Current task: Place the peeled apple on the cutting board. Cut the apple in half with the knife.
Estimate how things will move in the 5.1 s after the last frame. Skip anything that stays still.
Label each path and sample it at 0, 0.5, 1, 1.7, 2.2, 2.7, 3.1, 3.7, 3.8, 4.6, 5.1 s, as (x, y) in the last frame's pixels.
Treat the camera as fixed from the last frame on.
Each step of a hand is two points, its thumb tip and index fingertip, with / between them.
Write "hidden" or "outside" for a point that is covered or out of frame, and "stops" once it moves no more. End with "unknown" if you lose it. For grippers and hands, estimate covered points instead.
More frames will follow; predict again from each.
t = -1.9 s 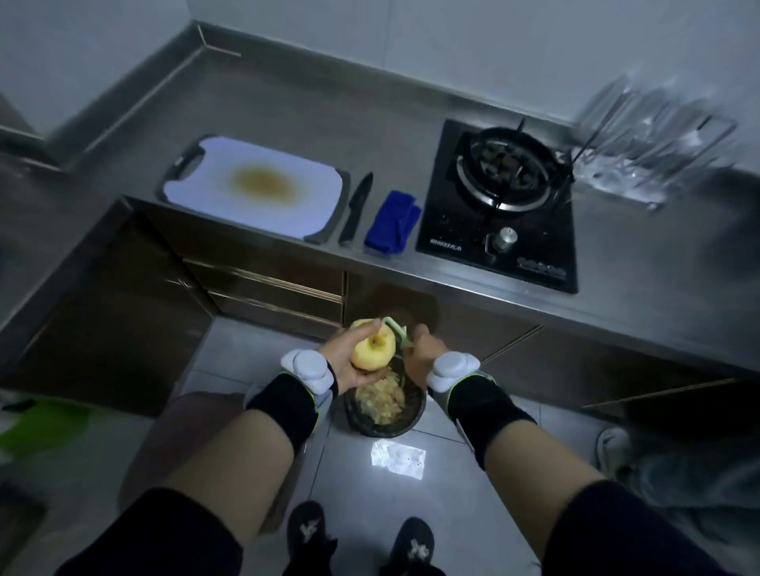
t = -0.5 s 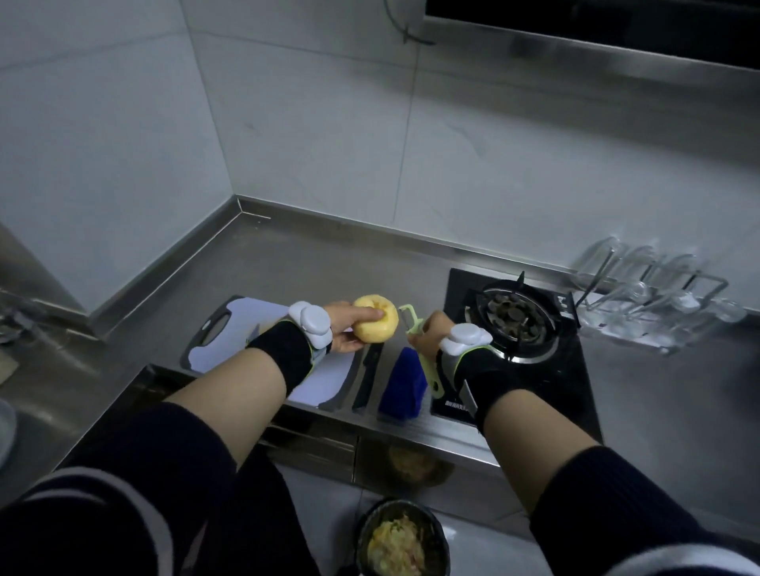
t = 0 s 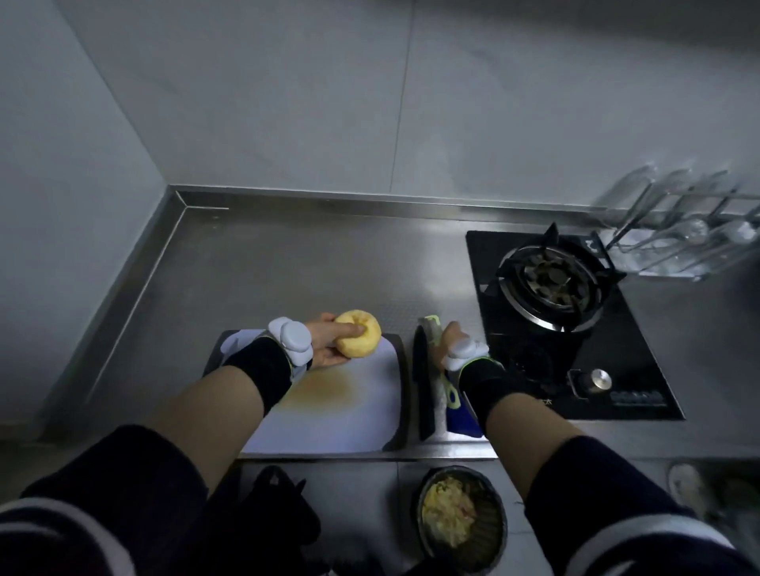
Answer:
peeled yellow apple: (357, 334) (333, 351) (328, 352) (328, 352) (328, 352) (328, 352) (328, 352) (328, 352) (328, 352) (328, 354) (311, 359)
green peeler: (444, 362) (438, 365) (419, 408) stops
black paring knife: (423, 382) (423, 382) (421, 377) (364, 291) (341, 283) (344, 301) (373, 313) (372, 307) (372, 308) (370, 344) (345, 354)
black knife sheath: (420, 354) (420, 354) (419, 348) (346, 267) (314, 269) (273, 277) (294, 278) (316, 310) (316, 309) (301, 334) (288, 355)
left hand: (364, 331)/(349, 323) (339, 347)/(332, 341) (328, 341)/(322, 343) (339, 279)/(334, 277) (320, 273)/(321, 275) (278, 276)/(278, 280) (296, 278)/(286, 281) (311, 305)/(311, 301) (311, 305)/(311, 294) (331, 347)/(323, 347) (314, 356)/(306, 354)
right hand: (437, 345)/(447, 335) (430, 368)/(445, 350) (420, 379)/(429, 367) (361, 297)/(359, 294) (344, 288)/(341, 287) (354, 305)/(354, 306) (378, 319)/(380, 313) (379, 314)/(380, 308) (379, 317)/(380, 310) (372, 348)/(371, 346) (347, 358)/(354, 363)

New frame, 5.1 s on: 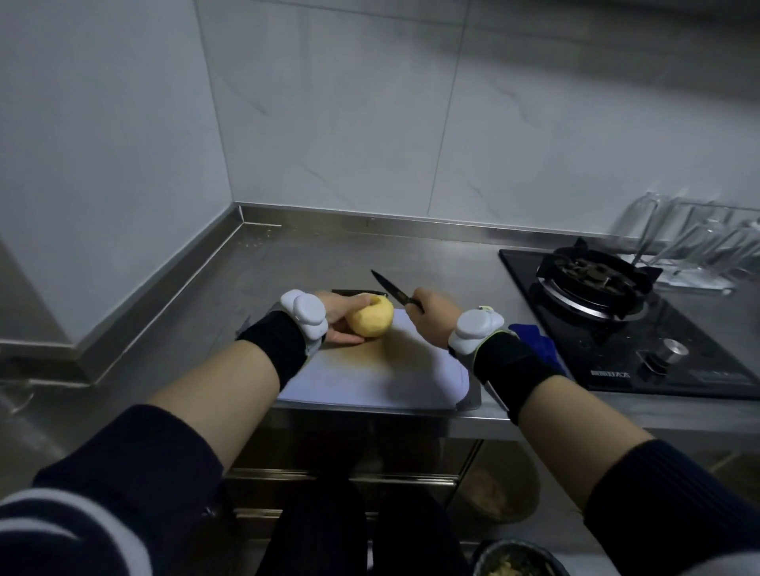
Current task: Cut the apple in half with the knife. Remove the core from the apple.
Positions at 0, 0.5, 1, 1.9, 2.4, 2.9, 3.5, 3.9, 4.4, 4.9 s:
peeled yellow apple: (369, 315) (368, 313) (369, 314) (369, 316) (368, 318) (362, 334) (346, 302) (343, 310) (348, 309) (340, 301)
black paring knife: (408, 302) (391, 295) (396, 303) (392, 314) (390, 321) (389, 328) (381, 301) (370, 304) (358, 307) (375, 298)
peeled apple half: hidden hidden hidden hidden (385, 297) (394, 284) stops
left hand: (377, 302)/(365, 308) (367, 303)/(359, 310) (371, 301)/(361, 306) (368, 304)/(358, 308) (368, 306)/(359, 309) (364, 339)/(368, 325) (357, 308)/(348, 295) (350, 309)/(348, 304) (356, 316)/(349, 303) (355, 303)/(340, 298)
right hand: (410, 306)/(416, 315) (395, 297)/(411, 312) (404, 302)/(419, 317) (396, 315)/(407, 323) unknown

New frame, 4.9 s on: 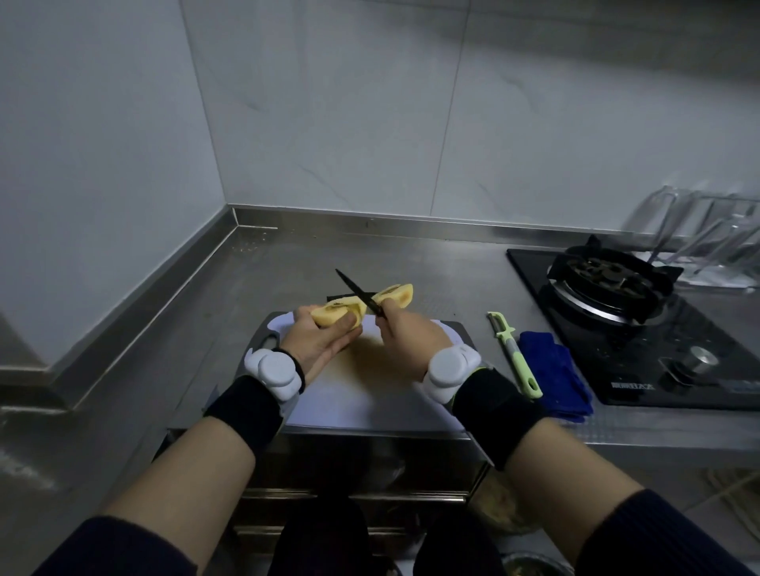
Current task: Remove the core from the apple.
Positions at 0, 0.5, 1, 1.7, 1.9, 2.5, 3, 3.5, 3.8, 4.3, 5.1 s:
peeled yellow apple: (338, 312) (336, 308) (339, 313) (358, 325) (369, 330) (372, 318) (368, 322) (364, 326) (365, 326) (357, 311) (359, 314)
black paring knife: (376, 309) (363, 316) (360, 318) (380, 313) (400, 306) (418, 315) (402, 314) (382, 313) (385, 312) (388, 306) (377, 314)
left hand: (354, 315)/(339, 308) (355, 315)/(335, 300) (363, 319)/(337, 306) (381, 345)/(359, 315) (376, 340)/(368, 314) (390, 332)/(375, 308) (378, 309)/(381, 315) (370, 312)/(382, 322) (375, 314)/(384, 321) (361, 298)/(372, 307) (370, 308)/(377, 308)
right hand: (383, 320)/(389, 324) (383, 336)/(379, 328) (386, 345)/(378, 330) (378, 327)/(383, 311) (399, 323)/(411, 317) (416, 321)/(431, 330) (404, 319)/(411, 336) (390, 344)/(388, 338) (398, 328)/(398, 339) (407, 328)/(398, 315) (400, 336)/(395, 327)

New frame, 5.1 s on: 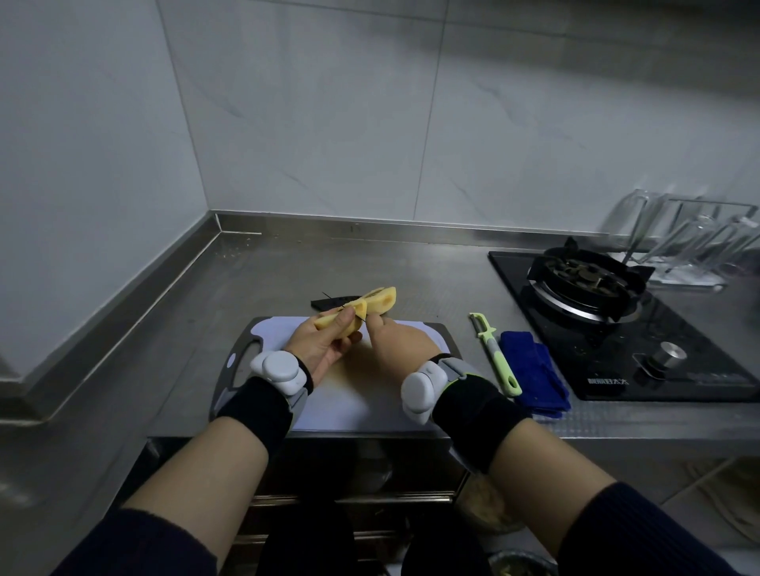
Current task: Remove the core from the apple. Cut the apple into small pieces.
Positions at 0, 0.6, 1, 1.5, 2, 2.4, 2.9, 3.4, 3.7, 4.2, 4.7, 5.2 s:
peeled yellow apple: (342, 317) (355, 328) (326, 313) (318, 317) (324, 318) (314, 320) (314, 327) (316, 326) (314, 326) (314, 327) (309, 331) (305, 351)
black paring knife: (360, 317) (378, 316) (437, 333) (427, 326) (379, 323) (376, 326) (347, 334) (344, 337) (344, 336) (342, 338) (334, 348) (354, 342)
left hand: (352, 311)/(360, 311) (382, 340)/(371, 325) (342, 322)/(321, 305) (332, 340)/(302, 310) (341, 343)/(306, 303) (327, 341)/(300, 313) (330, 334)/(303, 323) (323, 329)/(295, 323) (325, 329)/(295, 324) (324, 329)/(295, 322) (324, 338)/(294, 324) (309, 339)/(311, 344)
right hand: (382, 338)/(378, 330) (383, 330)/(382, 319) (421, 341)/(437, 345) (418, 328)/(436, 329) (389, 336)/(391, 326) (380, 330)/(389, 331) (347, 338)/(364, 342) (352, 344)/(359, 350) (355, 343)/(361, 357) (348, 349)/(352, 356) (345, 359)/(351, 371) (361, 352)/(367, 362)

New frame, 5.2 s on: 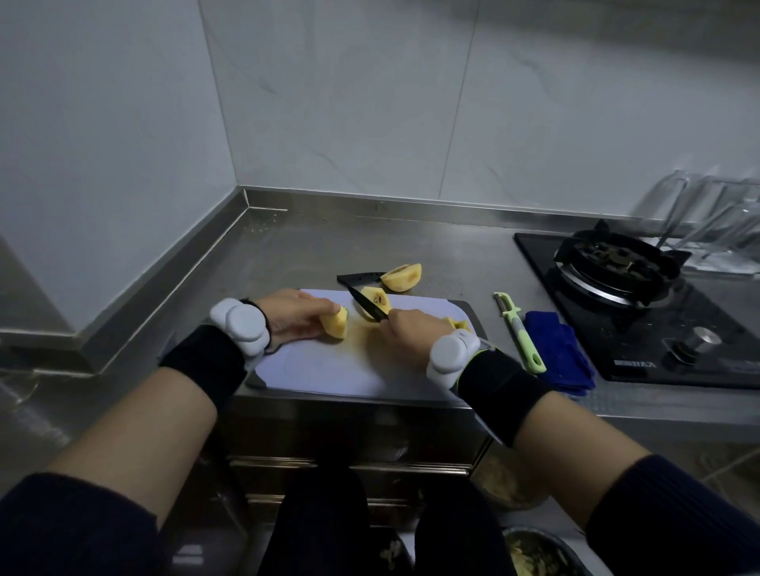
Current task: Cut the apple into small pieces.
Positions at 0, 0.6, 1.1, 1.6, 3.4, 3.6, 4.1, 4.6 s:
peeled yellow apple: (334, 321) (337, 316) (337, 316) (336, 319) (316, 325) (318, 308) (325, 305) (330, 310)
black paring knife: (380, 315) (372, 315) (369, 316) (371, 320) (368, 324) (369, 326) (376, 313) (362, 316)
left hand: (338, 310)/(339, 314) (346, 299)/(342, 303) (345, 298)/(338, 306) (344, 301)/(338, 311) (320, 313)/(318, 313) (318, 303)/(311, 300) (320, 298)/(319, 298) (336, 296)/(338, 302)
right hand: (388, 324)/(393, 335) (386, 321)/(398, 337) (389, 324)/(395, 338) (383, 329)/(389, 341) (374, 339)/(380, 346) (372, 340)/(379, 347) (379, 315)/(391, 342) (364, 320)/(376, 340)

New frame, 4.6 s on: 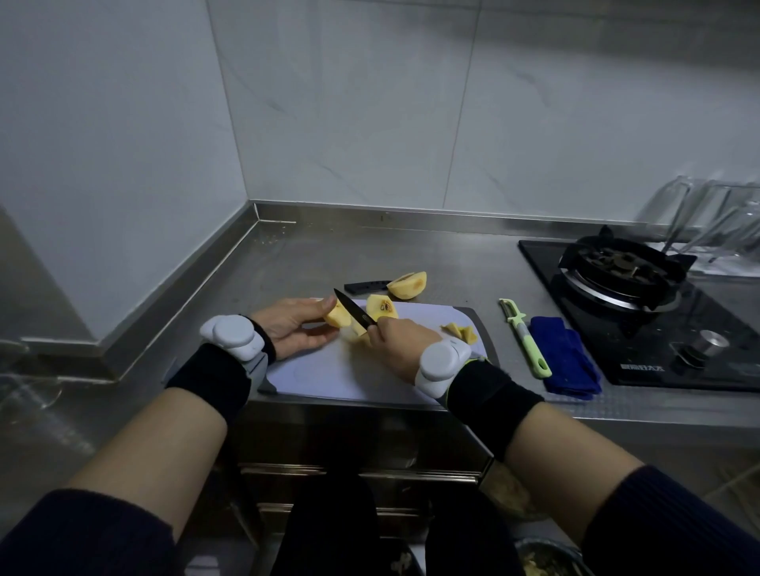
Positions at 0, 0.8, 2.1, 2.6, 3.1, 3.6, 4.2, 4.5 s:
peeled yellow apple: (337, 316) (325, 296) (338, 305) stops
black paring knife: (368, 322) (381, 326) (474, 299) (447, 307) (427, 324) (419, 315) (416, 322) (414, 323)
peeled apple quarter: (381, 308) (381, 308) (381, 308) (389, 309) (390, 324) stops
left hand: (343, 302)/(345, 308) (348, 311)/(323, 293) (451, 326)/(448, 314) (397, 323)/(374, 293) (389, 324)/(389, 330) (393, 306)/(389, 310) (395, 308)/(394, 314) (397, 308)/(396, 317)
right hand: (370, 326)/(382, 345) (394, 342)/(398, 353) (481, 313)/(477, 322) (450, 309)/(458, 333) (431, 328)/(436, 349) (429, 320)/(437, 337) (435, 331)/(430, 345) (430, 336)/(428, 349)

